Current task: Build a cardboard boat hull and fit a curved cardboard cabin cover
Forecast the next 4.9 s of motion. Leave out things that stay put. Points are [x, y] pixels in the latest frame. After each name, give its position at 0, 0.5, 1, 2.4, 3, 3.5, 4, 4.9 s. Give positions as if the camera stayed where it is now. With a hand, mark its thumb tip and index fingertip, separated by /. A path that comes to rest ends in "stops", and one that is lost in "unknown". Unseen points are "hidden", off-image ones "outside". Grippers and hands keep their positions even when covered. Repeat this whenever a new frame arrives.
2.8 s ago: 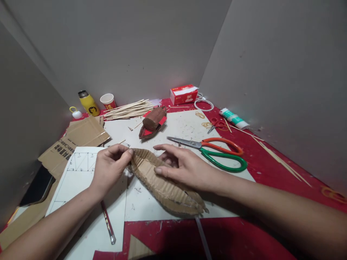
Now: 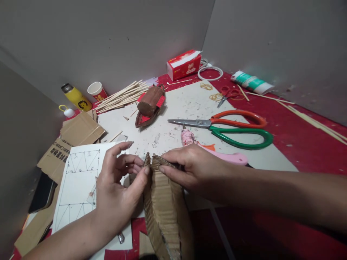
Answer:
brown cardboard boat hull: [165, 209] [170, 208] [172, 208] [172, 213] [172, 215] [169, 216] [161, 217] [162, 220]
pink hot glue gun: [193, 144] [193, 144] [193, 144] [193, 144] [193, 144] [193, 144] [194, 152] hidden
left hand: [149, 168]/[133, 146] [149, 171]/[137, 146] [150, 167]/[145, 158] [149, 169]/[145, 159] [147, 165]/[148, 157] [148, 168]/[149, 159] [150, 168]/[148, 157] [151, 169]/[150, 167]
right hand: [163, 168]/[178, 177] [163, 165]/[174, 178] [163, 164]/[175, 177] [158, 165]/[168, 176] [157, 165]/[164, 175] [155, 168]/[160, 176] [222, 163]/[211, 150] unknown

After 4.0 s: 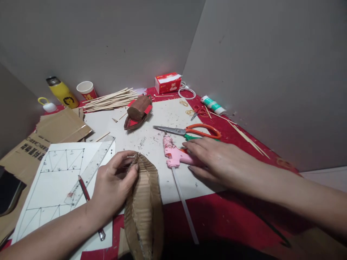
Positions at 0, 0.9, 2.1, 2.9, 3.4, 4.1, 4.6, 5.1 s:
pink hot glue gun: [173, 154] hidden [177, 185] [187, 147] [176, 142] stops
left hand: [136, 165]/[136, 155] [137, 168]/[136, 166] [137, 169]/[137, 165] [136, 166]/[135, 163] [137, 166]/[134, 165] [137, 169]/[138, 167] [135, 167]/[137, 162] [137, 167]/[140, 163]

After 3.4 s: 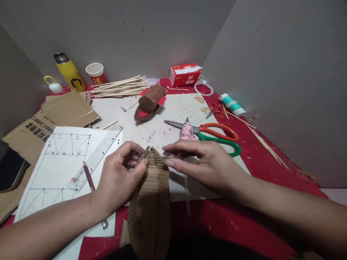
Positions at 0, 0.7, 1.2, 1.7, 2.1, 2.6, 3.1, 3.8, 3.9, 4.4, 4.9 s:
brown cardboard boat hull: [151, 207] [154, 207] [157, 205] [160, 204] [159, 208] [157, 202] [158, 212] [153, 199] [154, 193] [154, 198] [151, 205]
left hand: [147, 159]/[144, 157] [147, 162]/[149, 160] [146, 159]/[149, 154] [148, 159]/[152, 156] [149, 164]/[152, 159] [148, 163]/[154, 160] [148, 164]/[147, 156] [117, 125]/[115, 132] [113, 120]/[107, 135] [160, 160]/[153, 139] [156, 165]/[164, 165]
right hand: [168, 161]/[163, 155] [160, 159]/[155, 163] [163, 157]/[156, 162] [162, 156]/[154, 159] [160, 159]/[152, 160] [158, 160]/[152, 148] [159, 162]/[152, 152] [174, 137]/[171, 142] [177, 132]/[173, 137] [167, 145]/[162, 151] [166, 155]/[159, 162]

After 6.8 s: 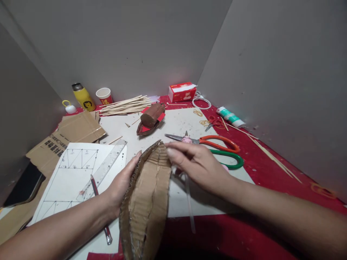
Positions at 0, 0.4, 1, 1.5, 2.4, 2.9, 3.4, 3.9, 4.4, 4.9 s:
brown cardboard boat hull: [146, 200] [162, 209] [161, 217] [161, 219] [163, 221] [164, 227] [129, 160] [144, 205] [162, 189] [168, 202]
left hand: [145, 155]/[159, 162] [151, 162]/[150, 155] [152, 170]/[155, 169] [149, 172]/[154, 168] [155, 174]/[153, 164] [155, 172]/[159, 173] [102, 126]/[103, 130] [93, 178]/[98, 176] [122, 160]/[120, 153] [133, 156]/[137, 160]
right hand: [167, 150]/[166, 159] [162, 163]/[165, 173] [163, 169]/[160, 179] [161, 173]/[159, 178] [163, 175]/[166, 187] [159, 176]/[156, 184] [179, 136]/[167, 147] [167, 167]/[171, 172] [168, 169]/[183, 180] [163, 158]/[163, 153]

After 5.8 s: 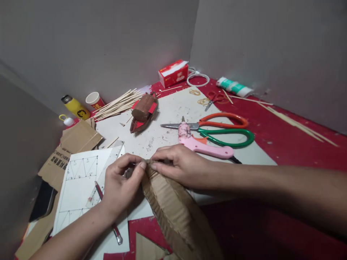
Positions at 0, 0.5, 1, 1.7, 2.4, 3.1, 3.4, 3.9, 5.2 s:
brown cardboard boat hull: [175, 213] [191, 213] [193, 216] [163, 214] stops
left hand: [144, 163]/[145, 167] [134, 160]/[142, 163] [127, 152]/[135, 144] [112, 141]/[109, 136] [123, 168]/[136, 156] [129, 161]/[144, 155] [122, 160]/[134, 153] [116, 146]/[114, 140] [149, 173]/[148, 161]
right hand: [153, 166]/[151, 173] [154, 169]/[153, 173] [154, 171]/[157, 177] [157, 142]/[150, 135] [155, 173]/[151, 171] [157, 163]/[160, 170] [161, 164]/[165, 170] [161, 144]/[163, 148] [158, 169]/[161, 175]

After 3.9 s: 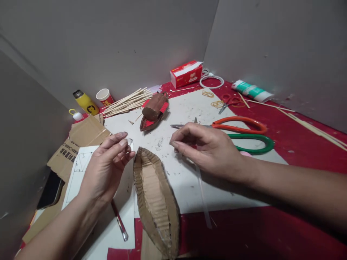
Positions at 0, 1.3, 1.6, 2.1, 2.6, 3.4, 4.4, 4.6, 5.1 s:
brown cardboard boat hull: [156, 202] [156, 202] [156, 202] [156, 202] [166, 202] [168, 212] [168, 210] [168, 209] [171, 209]
left hand: [129, 141]/[126, 135] [164, 169]/[162, 158] [155, 172]/[152, 154] [178, 194]/[167, 152] [189, 200]/[194, 173] [160, 181]/[166, 174] [161, 164]/[163, 161] stops
right hand: [174, 142]/[177, 146] [171, 167]/[173, 174] [177, 145]/[181, 155] [173, 156]/[167, 161] [182, 143]/[182, 151] [181, 139]/[185, 149] [167, 165]/[179, 177] [168, 164]/[178, 176] [167, 163]/[174, 175]

